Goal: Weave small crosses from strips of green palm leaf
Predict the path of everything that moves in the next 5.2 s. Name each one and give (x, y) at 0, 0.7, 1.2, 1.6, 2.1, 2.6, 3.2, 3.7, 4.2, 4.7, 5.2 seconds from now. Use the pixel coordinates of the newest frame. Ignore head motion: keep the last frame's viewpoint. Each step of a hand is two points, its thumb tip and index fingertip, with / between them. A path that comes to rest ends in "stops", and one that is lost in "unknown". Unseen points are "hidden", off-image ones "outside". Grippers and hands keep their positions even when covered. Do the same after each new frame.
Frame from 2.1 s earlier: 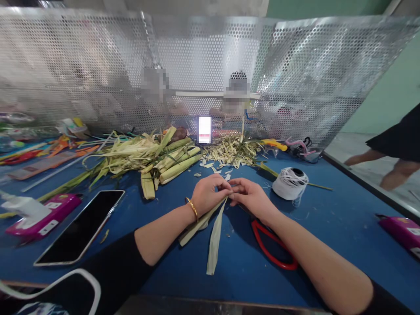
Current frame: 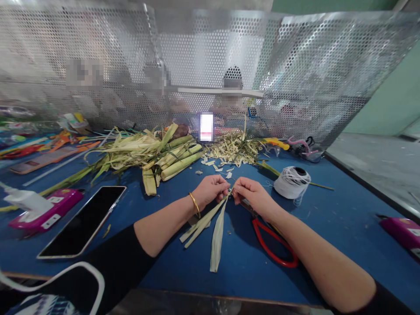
left hand: (233, 185)/(227, 188) (234, 194)/(229, 200) (236, 201)/(237, 207) (237, 194)/(235, 201) (234, 192)/(233, 197) (233, 196)/(228, 194) (229, 194)/(230, 192) (230, 187)/(231, 190) stops
right hand: (232, 187)/(235, 195) (232, 187)/(235, 194) (233, 188)/(235, 193) (245, 177)/(239, 177) (235, 192)/(237, 198) (233, 197)/(234, 202) (234, 196)/(229, 189) (232, 194)/(228, 192) (232, 195)/(228, 195) (233, 194)/(229, 197) (234, 194)/(234, 198)

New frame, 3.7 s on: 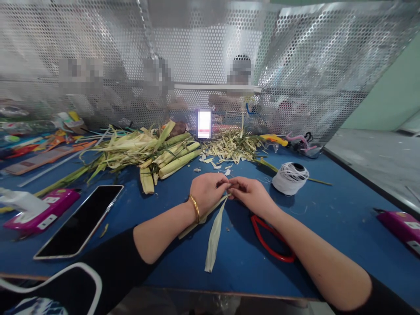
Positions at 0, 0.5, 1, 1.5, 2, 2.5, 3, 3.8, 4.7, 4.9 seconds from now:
left hand: (227, 184)/(229, 187) (230, 185)/(229, 187) (229, 184)/(229, 186) (229, 186)/(229, 187) (225, 189)/(228, 191) (228, 187)/(229, 189) (220, 184)/(218, 189) (224, 183)/(221, 188) (224, 174)/(227, 183) (234, 188)/(235, 190)
right hand: (229, 191)/(226, 189) (230, 192)/(226, 192) (230, 191)/(227, 194) (231, 191)/(231, 195) (232, 190)/(231, 195) (231, 191)/(229, 192) (235, 184)/(236, 189) (224, 187)/(230, 195) (227, 183)/(230, 189) (229, 181)/(230, 186)

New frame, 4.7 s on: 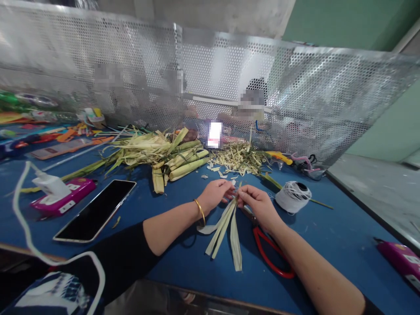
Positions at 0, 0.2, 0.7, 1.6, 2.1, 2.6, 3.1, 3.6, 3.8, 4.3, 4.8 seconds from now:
bundle of pale green palm leaf strips: (230, 211) (232, 211) (224, 204) (216, 208) (214, 210) (216, 202) (204, 190) (204, 186) (203, 185) (203, 188) (204, 190)
scissors with red and yellow handles: (260, 231) (260, 231) (260, 231) (260, 231) (260, 231) (260, 231) (260, 227) (257, 217) (249, 188) (239, 202) (238, 203)
left hand: (233, 184)/(235, 192) (242, 197)/(243, 200) (236, 200)/(237, 197) (237, 192)/(233, 195) (233, 188)/(227, 193) (231, 187)/(232, 189) (217, 175)/(217, 173) (215, 173)/(216, 171) (215, 171)/(216, 169) (217, 176)/(218, 170) (217, 180)/(220, 174)
right hand: (237, 192)/(238, 199) (239, 190)/(238, 196) (240, 190)/(238, 194) (235, 196)/(233, 199) (234, 198)/(233, 201) (237, 195)/(235, 199) (261, 222)/(259, 216) (265, 233)/(255, 205) (249, 203)/(239, 191) (245, 195)/(229, 207) (240, 196)/(227, 211)

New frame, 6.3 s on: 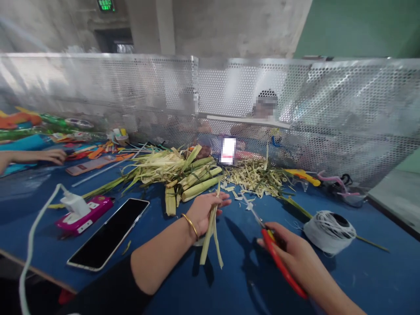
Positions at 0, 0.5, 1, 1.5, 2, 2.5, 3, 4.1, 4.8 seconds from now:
bundle of pale green palm leaf strips: (213, 216) (219, 221) (223, 225) (223, 224) (241, 215) (248, 207) (241, 218) (245, 209) (243, 210)
scissors with red and yellow handles: (266, 233) (255, 248) stops
left hand: (224, 202)/(227, 195) (232, 206)/(236, 200) (228, 200)/(233, 203) (229, 200)/(234, 201) (232, 200)/(237, 210) (247, 218)/(255, 222) (241, 218)/(252, 225) (244, 213)/(252, 218) (241, 210)/(246, 217)
right hand: (257, 241)/(257, 230) (244, 212)/(240, 204) (264, 190)/(260, 181) (234, 223)/(221, 218) (243, 209)/(238, 210) (247, 203)/(250, 209) (245, 203)/(243, 209) (247, 198)/(247, 200) (252, 197)/(252, 198)

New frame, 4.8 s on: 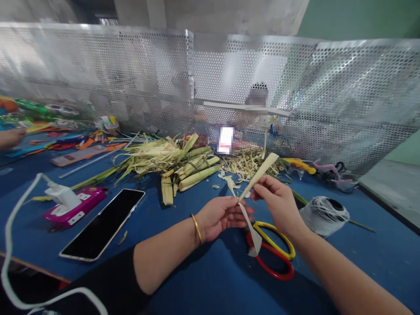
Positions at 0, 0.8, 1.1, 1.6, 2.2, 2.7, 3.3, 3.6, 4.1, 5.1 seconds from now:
bundle of pale green palm leaf strips: (241, 198) (234, 189) (234, 187) (244, 196) (238, 195) (238, 194) (241, 206) (243, 206) (239, 204) (239, 198)
left hand: (239, 198)/(245, 204) (234, 191)/(235, 194) (232, 192)/(235, 194) (243, 201)/(245, 208) (235, 195)/(241, 203) (240, 202)/(242, 200) (245, 203)/(244, 214) (256, 220)/(251, 225) (243, 199)/(247, 214) (243, 195)/(249, 202)
right hand: (252, 184)/(252, 186) (236, 204)/(241, 213) (239, 203)/(243, 212) (273, 168)/(278, 173) (258, 178)/(258, 179) (254, 183)/(259, 201) (246, 194)/(251, 216) (240, 193)/(236, 201) (247, 208)/(249, 207) (257, 186)/(260, 201)

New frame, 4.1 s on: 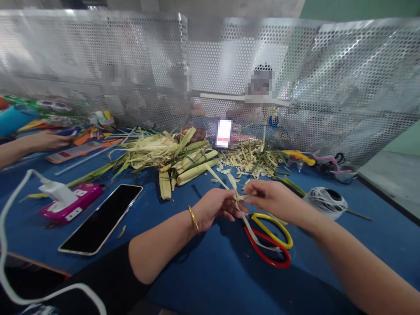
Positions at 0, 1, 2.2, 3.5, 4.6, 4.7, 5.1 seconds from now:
bundle of pale green palm leaf strips: (237, 197) (237, 191) (225, 183) (218, 190) (233, 189) (233, 189) (236, 188)
left hand: (240, 192)/(245, 206) (241, 188)/(247, 195) (230, 179)/(234, 183) (221, 181)/(231, 184) (233, 183)/(236, 186) (233, 184)/(240, 187) (243, 190)/(244, 187)
right hand: (244, 201)/(246, 200) (254, 178)/(258, 193) (240, 188)/(243, 196) (227, 210)/(225, 211) (240, 184)/(245, 194) stops

